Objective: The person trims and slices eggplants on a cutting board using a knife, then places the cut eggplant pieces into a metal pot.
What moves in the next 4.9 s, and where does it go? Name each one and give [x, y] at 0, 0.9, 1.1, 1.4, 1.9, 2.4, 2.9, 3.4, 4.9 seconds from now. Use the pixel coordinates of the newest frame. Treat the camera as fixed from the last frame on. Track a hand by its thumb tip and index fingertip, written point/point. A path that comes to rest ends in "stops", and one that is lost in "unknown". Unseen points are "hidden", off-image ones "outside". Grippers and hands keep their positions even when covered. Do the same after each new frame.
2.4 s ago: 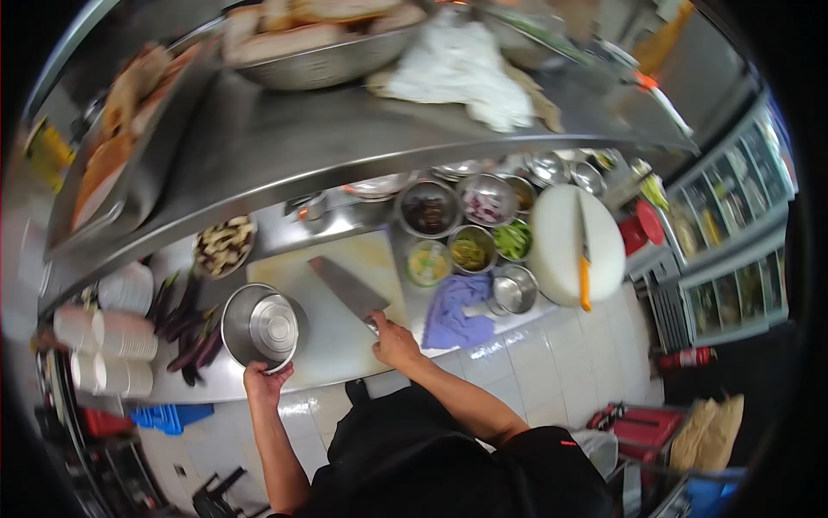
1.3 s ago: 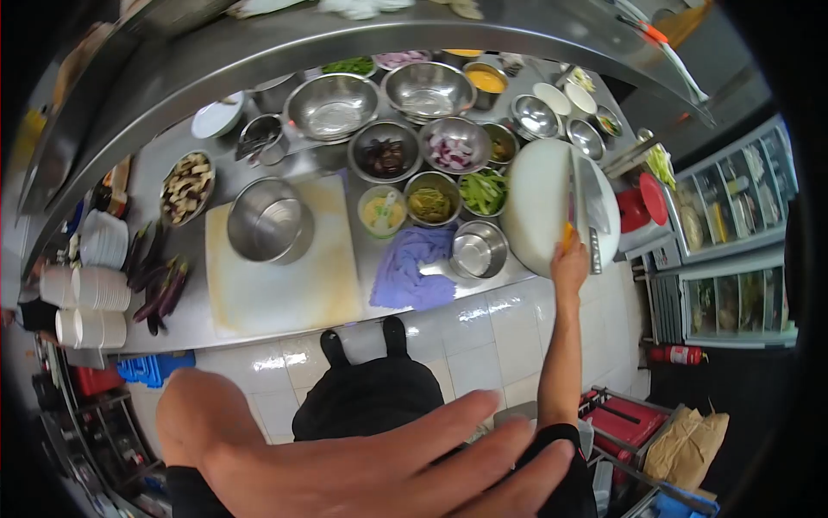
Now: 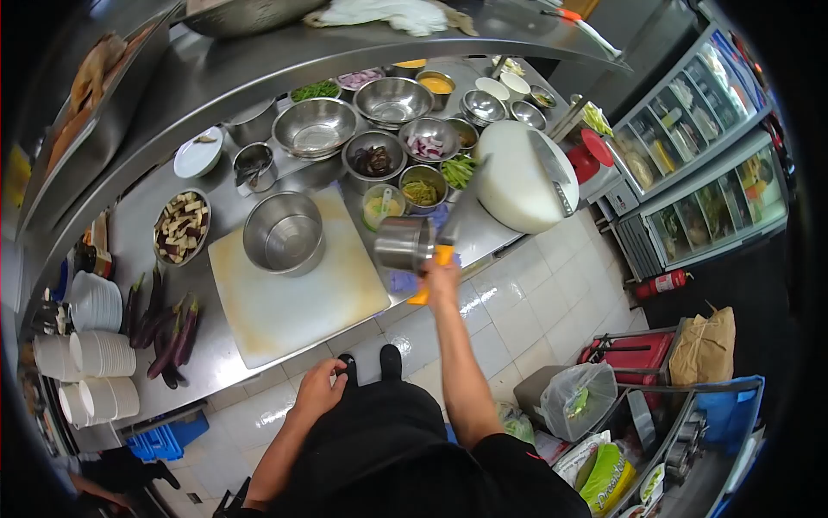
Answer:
yellow-handled knife: [453, 227] [441, 221] [451, 265] [341, 354] [361, 325] [445, 313] [440, 301] [426, 306] [427, 308]
purple eggplant: [186, 332] [186, 332] [186, 332] [189, 332] [276, 316] [364, 270] [371, 268] [283, 318] [378, 266]
left hand: [342, 377]/[340, 366] [279, 388]/[274, 382] [203, 351]/[193, 341] [199, 327]/[190, 318] [287, 297]/[294, 292] [390, 263]/[382, 262] [396, 263]/[387, 262] [309, 294]/[301, 285] [393, 278]/[389, 260]
right hand: [432, 262]/[437, 261] [437, 258]/[444, 263] [442, 294]/[436, 288] [359, 368]/[357, 362] [378, 367]/[378, 354] [455, 360]/[454, 327] [452, 345]/[449, 312] [441, 349]/[439, 324] [429, 333]/[430, 333]

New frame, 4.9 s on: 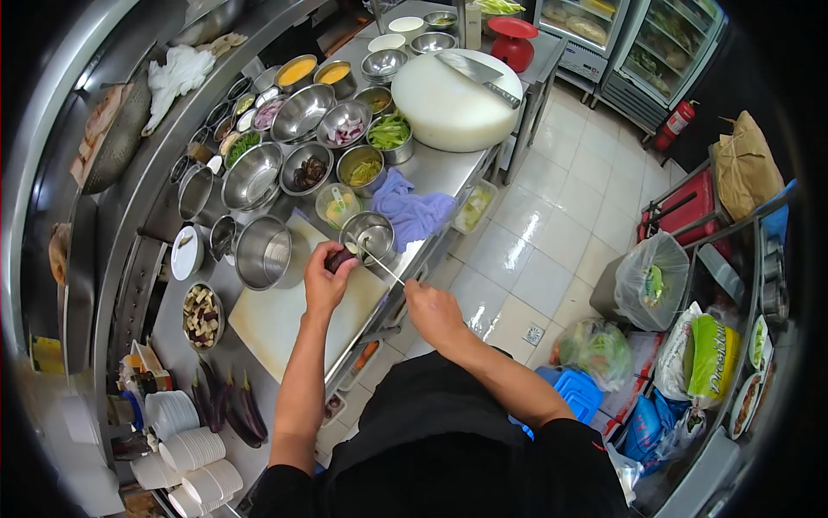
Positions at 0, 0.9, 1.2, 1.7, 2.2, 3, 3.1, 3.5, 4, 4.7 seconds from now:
yellow-handled knife: [393, 275] [409, 322] [345, 341] [301, 323] [304, 349] [308, 370] [310, 377] [312, 381] [313, 332] [304, 354]
purple eggplant: [338, 260] [301, 313] [286, 351] [283, 340] [282, 339] [280, 344] [280, 345] [279, 353] [276, 344] [276, 343]
left hand: [356, 263]/[343, 250] [311, 313]/[298, 296] [284, 328]/[276, 323] [280, 342]/[272, 330] [279, 341]/[268, 330] [272, 350]/[254, 340] [273, 348]/[252, 341] [283, 344]/[267, 339] stops
right hand: [416, 296]/[418, 296] [425, 333]/[431, 346] [355, 343]/[353, 333] [300, 322]/[301, 307] [303, 350]/[302, 335] [309, 372]/[305, 356] [311, 376]/[304, 361] [326, 391]/[317, 378] [320, 334]/[318, 320] [308, 356]/[305, 341]

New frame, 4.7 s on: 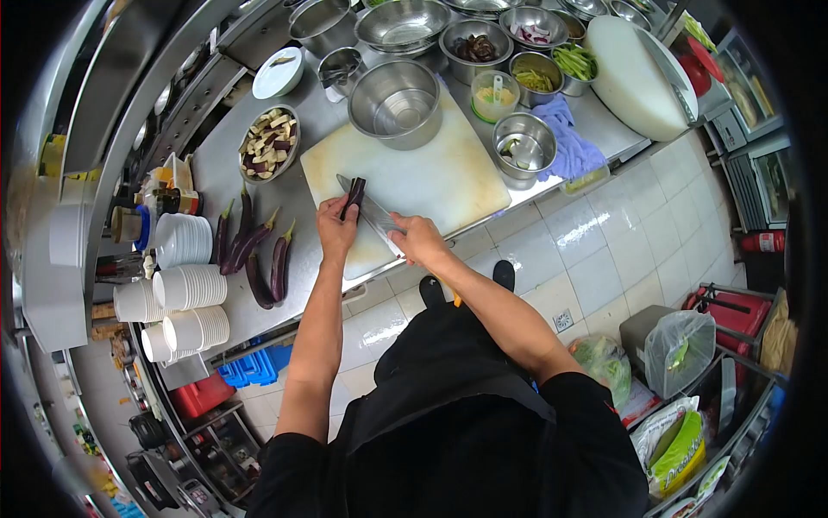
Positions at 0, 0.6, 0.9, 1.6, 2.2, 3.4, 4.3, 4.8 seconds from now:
yellow-handled knife: [387, 229] [385, 269] [381, 262] [446, 221] [436, 222] [407, 233] [387, 248] [446, 232]
purple eggplant: [352, 203] [351, 211] [349, 215] [359, 208] [378, 213] [372, 215] [369, 220] [386, 207]
left hand: [354, 207]/[348, 196] [345, 220]/[331, 201] [360, 213]/[343, 203] [359, 211]/[334, 198] [385, 242]/[361, 201] [374, 243]/[362, 217] [360, 249]/[349, 231] [371, 199]/[354, 183]
right hand: [393, 235]/[394, 215] [388, 273]/[389, 252] [395, 282]/[391, 259] [459, 244]/[463, 227] [466, 243]/[462, 236] [434, 261]/[432, 245] [414, 275]/[415, 261] [436, 263]/[439, 253]

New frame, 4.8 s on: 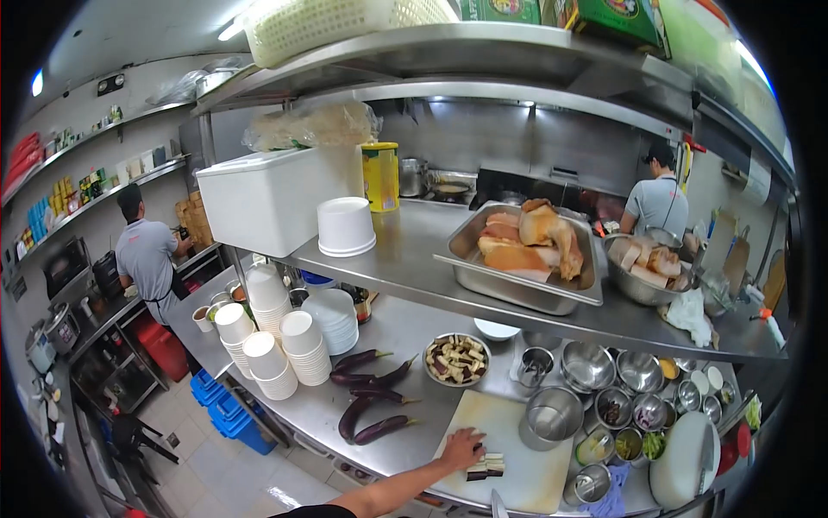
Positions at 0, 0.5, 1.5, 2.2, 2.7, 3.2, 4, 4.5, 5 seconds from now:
yellow-handled knife: [499, 505] [472, 510] [497, 507] [556, 481] [539, 491] [581, 517] [595, 512] [513, 483] [499, 463]
purple eggplant: [484, 465] [481, 454] [545, 421] stops
purple eggplant: [382, 427] [382, 427] [382, 427] [382, 427] [482, 438] [573, 462] [536, 479] [463, 460] [464, 459]
left hand: [488, 455]/[488, 438] [493, 465]/[491, 452] [504, 466]/[512, 452] [456, 425]/[459, 410] [490, 446]/[497, 432] [579, 472]/[586, 459] [567, 481]/[569, 473] [487, 459]/[481, 442] unknown
right hand: [477, 517]/[479, 514] [464, 489]/[467, 481] [495, 510]/[492, 511] [554, 480]/[551, 487] [534, 507]/[534, 511] outside outside [513, 489]/[520, 478] [502, 463]/[510, 455]

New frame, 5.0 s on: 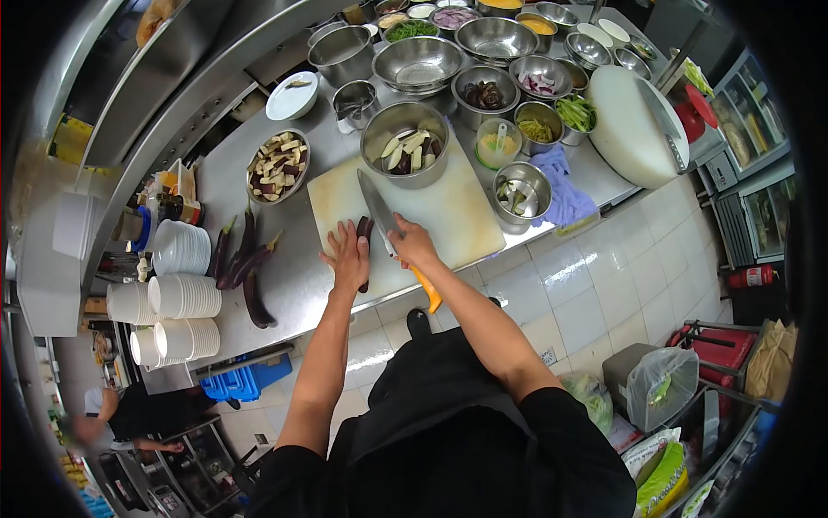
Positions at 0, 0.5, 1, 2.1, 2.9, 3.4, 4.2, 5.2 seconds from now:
yellow-handled knife: [391, 233] [388, 262] [394, 289] [392, 232] [379, 247] [381, 247] [383, 298] [432, 301]
right hand: [391, 234]/[398, 214] [391, 269]/[393, 247] [399, 300]/[396, 276] [393, 236]/[398, 214] [384, 255]/[387, 234] [380, 250]/[385, 228] [385, 299]/[384, 275] [444, 319]/[443, 292]

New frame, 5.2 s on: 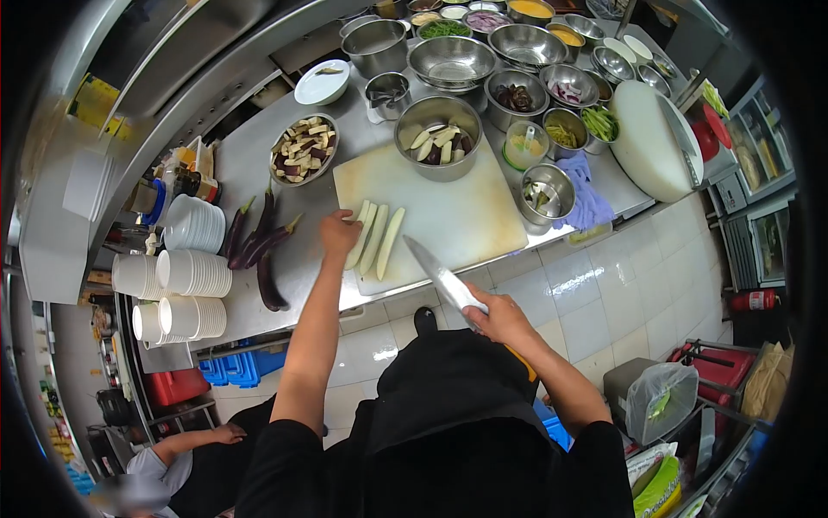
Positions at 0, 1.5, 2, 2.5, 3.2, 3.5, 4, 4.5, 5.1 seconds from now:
yellow-handled knife: [457, 291] [439, 276] [427, 260] [409, 282] [482, 300] [425, 294] [520, 263] [486, 272] [498, 245]
purple eggplant: [374, 240] [411, 243] [410, 246] [412, 247] [425, 231] [411, 229] [447, 136] stops
purple eggplant: [265, 243] [265, 243] [265, 243] [265, 243] [265, 243] [265, 243] [265, 243] [266, 247] [429, 174]
left hand: [361, 224]/[353, 215] [405, 259]/[403, 243] [392, 268]/[382, 241] [386, 270]/[381, 252] [427, 231]/[413, 208] [423, 226]/[411, 206] [443, 118]/[430, 103] [274, 238]/[274, 228] [428, 186]/[430, 162]
right hand: [468, 310]/[467, 284] [462, 308]/[464, 299] [445, 300]/[449, 285] [423, 310]/[427, 298] [481, 314]/[478, 319] [419, 289]/[424, 296] [509, 254]/[513, 258] [491, 292]/[500, 289] [513, 281]/[519, 281]

